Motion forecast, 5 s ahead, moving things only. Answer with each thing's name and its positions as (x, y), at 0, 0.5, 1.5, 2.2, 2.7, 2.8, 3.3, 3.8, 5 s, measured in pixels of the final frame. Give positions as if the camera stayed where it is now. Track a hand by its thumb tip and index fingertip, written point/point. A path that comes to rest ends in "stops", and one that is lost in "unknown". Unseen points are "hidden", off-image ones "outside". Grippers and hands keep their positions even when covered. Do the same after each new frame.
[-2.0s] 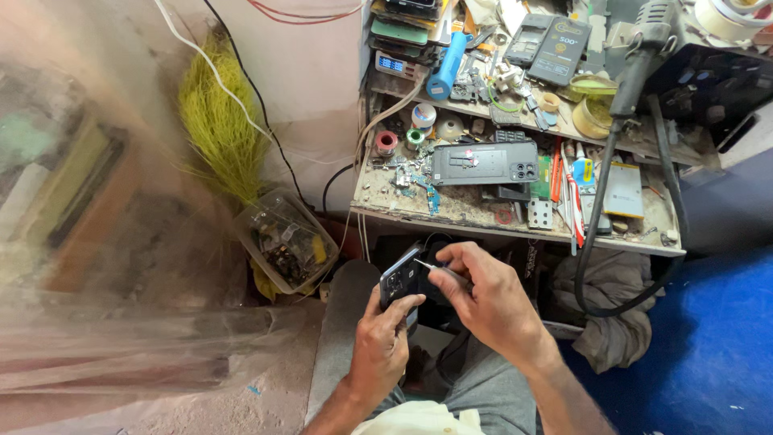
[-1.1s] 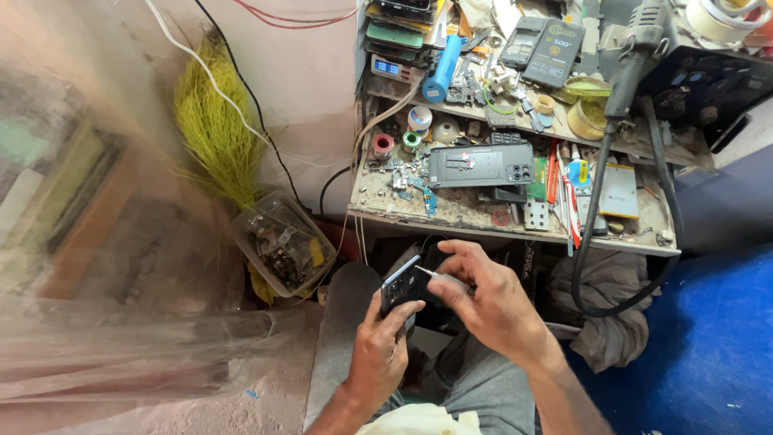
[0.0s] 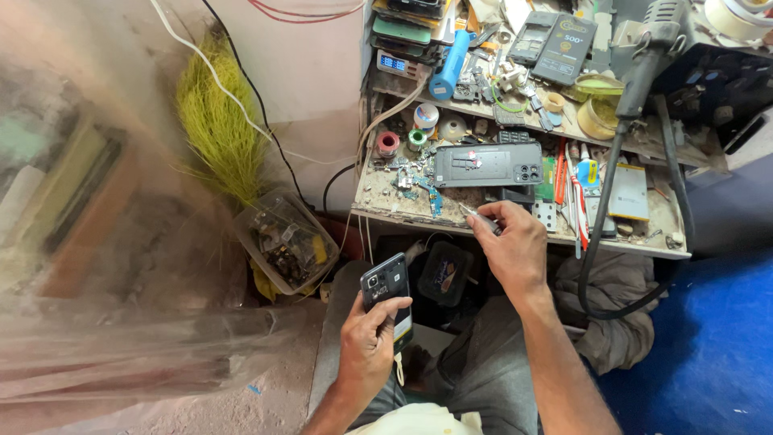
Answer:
black smartphone with back cover removed: (389, 302) (402, 301) (405, 302) (404, 303) (400, 303) (401, 302) (402, 304) stops
small silver precision screwdriver: (481, 219) (458, 261) (443, 303) (442, 303) (445, 302) (450, 302) (453, 302) (454, 305) (455, 309)
left hand: (395, 313)/(409, 300) (412, 295)/(414, 283) (410, 297)/(417, 290) (405, 297)/(414, 291) (401, 295)/(410, 291) (402, 296)/(411, 292) (409, 299)/(415, 295) stops
right hand: (471, 217)/(483, 213) (465, 268)/(465, 262) (441, 305)/(438, 297) (440, 305)/(438, 298) (445, 310)/(442, 295) (448, 312)/(447, 295) (446, 311)/(444, 292) (445, 313)/(445, 295) (445, 317)/(441, 298)

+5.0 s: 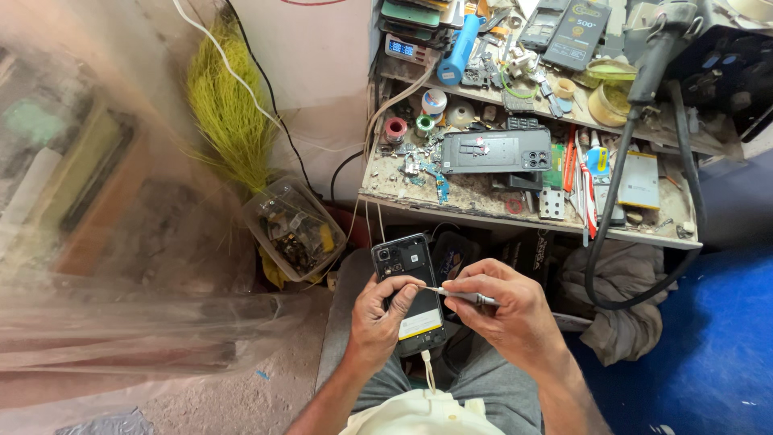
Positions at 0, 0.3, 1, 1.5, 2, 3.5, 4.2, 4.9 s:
small silver precision screwdriver: (460, 295) (460, 295) (465, 262) (462, 261) (462, 261) (465, 261) (469, 264) (467, 285)
left hand: (414, 289)/(422, 288) (413, 289)/(421, 288) (421, 295)/(427, 287) stops
right hand: (450, 303)/(446, 284) (449, 301)/(448, 284) (455, 263)/(459, 247) (453, 260)/(457, 247) (453, 253)/(462, 251) (458, 265)/(466, 243) (465, 267)/(473, 228) (461, 295)/(469, 280)

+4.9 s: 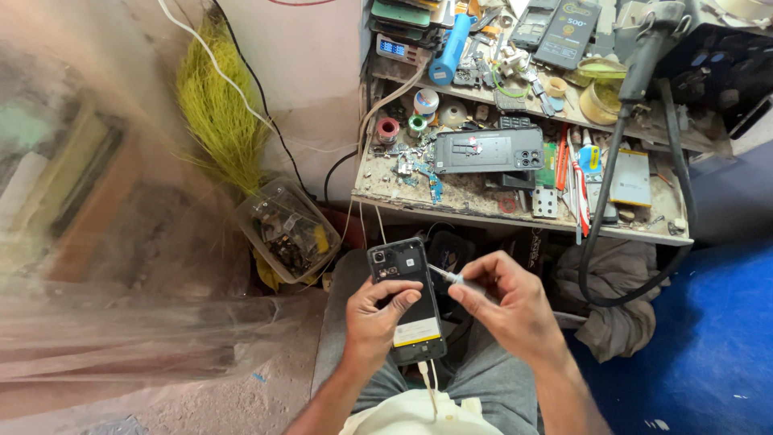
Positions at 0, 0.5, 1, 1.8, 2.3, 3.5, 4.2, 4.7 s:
black smartphone with back cover removed: (407, 301) (410, 300) (411, 300) (410, 300) (410, 299) (407, 279) stops
small silver precision screwdriver: (461, 282) (456, 299) (457, 300) (459, 295) (442, 269) stops
right hand: (456, 291)/(464, 277) (451, 308)/(455, 293) (447, 309)/(452, 294) (451, 301)/(455, 285) (437, 276)/(439, 257) (431, 283)/(442, 250) (440, 266)/(445, 247) (435, 274)/(445, 243)

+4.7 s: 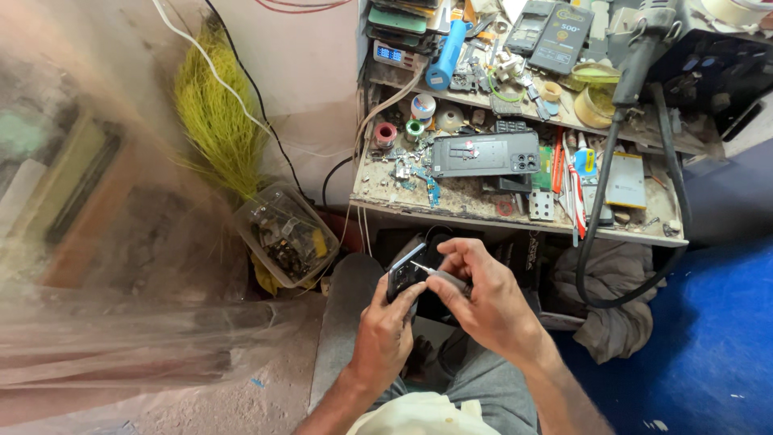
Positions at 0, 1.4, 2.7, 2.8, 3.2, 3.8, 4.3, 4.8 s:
black smartphone with back cover removed: (406, 285) (388, 297) (398, 303) (397, 300) (397, 297) (400, 292) (408, 283) (412, 282)
small silver precision screwdriver: (442, 277) (459, 233) (415, 287) (416, 287) (413, 291) (417, 293) (430, 295) (432, 294)
left hand: (406, 311)/(421, 282) (395, 294)/(401, 282) (406, 304)/(411, 293) (401, 305)/(408, 290) (402, 306)/(409, 292) (402, 308)/(410, 290) (413, 305)/(421, 286) (409, 306)/(421, 285)
right hand: (432, 280)/(442, 249) (465, 236)/(469, 225) (411, 285)/(414, 274) (409, 288)/(415, 275) (405, 299)/(408, 281) (413, 291)/(416, 282) (421, 304)/(430, 277) (423, 287)/(427, 280)

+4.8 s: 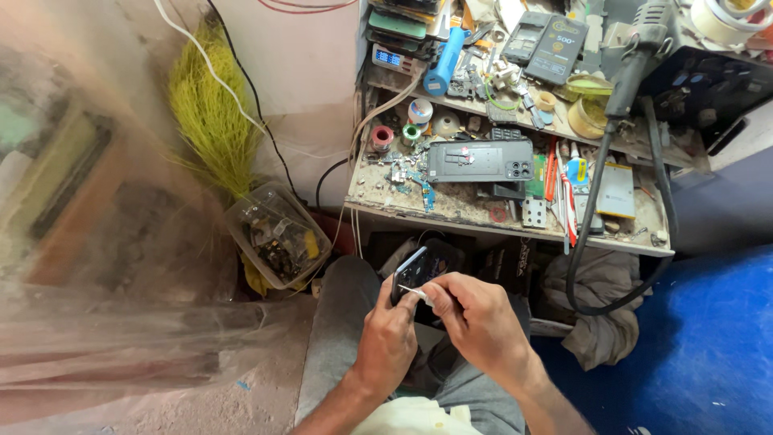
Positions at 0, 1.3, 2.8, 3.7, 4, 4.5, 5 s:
black smartphone with back cover removed: (409, 285) (404, 285) (380, 288) (378, 289) (379, 288) (397, 292) (393, 296)
small silver precision screwdriver: (430, 297) (427, 300) (482, 187) (470, 192) (475, 191) (436, 285) (429, 296)
left hand: (406, 308)/(418, 288) (401, 311)/(417, 284) (381, 284)/(388, 271) (382, 284)/(388, 272) (382, 284)/(387, 270) (410, 290)/(405, 269) (399, 288)/(402, 279)
right hand: (422, 290)/(425, 283) (415, 308)/(422, 260) (472, 189)/(481, 178) (455, 189)/(463, 179) (461, 189)/(471, 179) (438, 288)/(434, 278) (432, 300)/(428, 290)

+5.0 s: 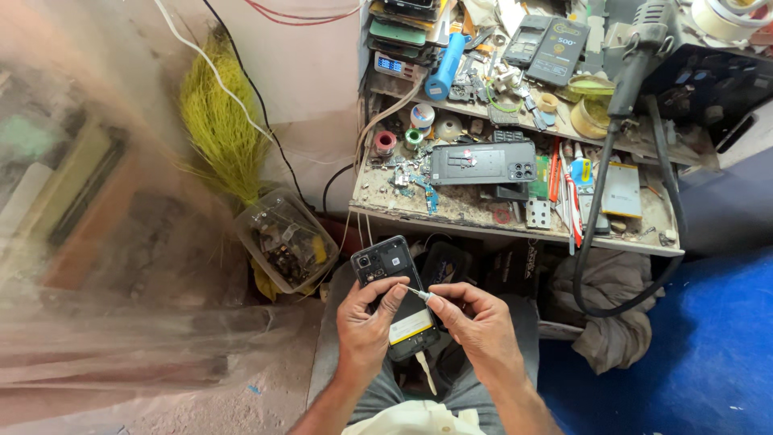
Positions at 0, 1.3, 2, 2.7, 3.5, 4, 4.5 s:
black smartphone with back cover removed: (396, 298) (398, 304) (400, 307) (398, 297) (405, 286) stops
left hand: (401, 290)/(405, 282) (408, 298)/(409, 281) (410, 302)/(410, 283) (405, 307)/(410, 283) stops
right hand: (435, 302)/(431, 293) (440, 304)/(443, 288) (422, 289)/(426, 273) (423, 297)/(431, 283) (429, 297)/(440, 273) (431, 280)/(435, 276) (429, 291)/(440, 265)

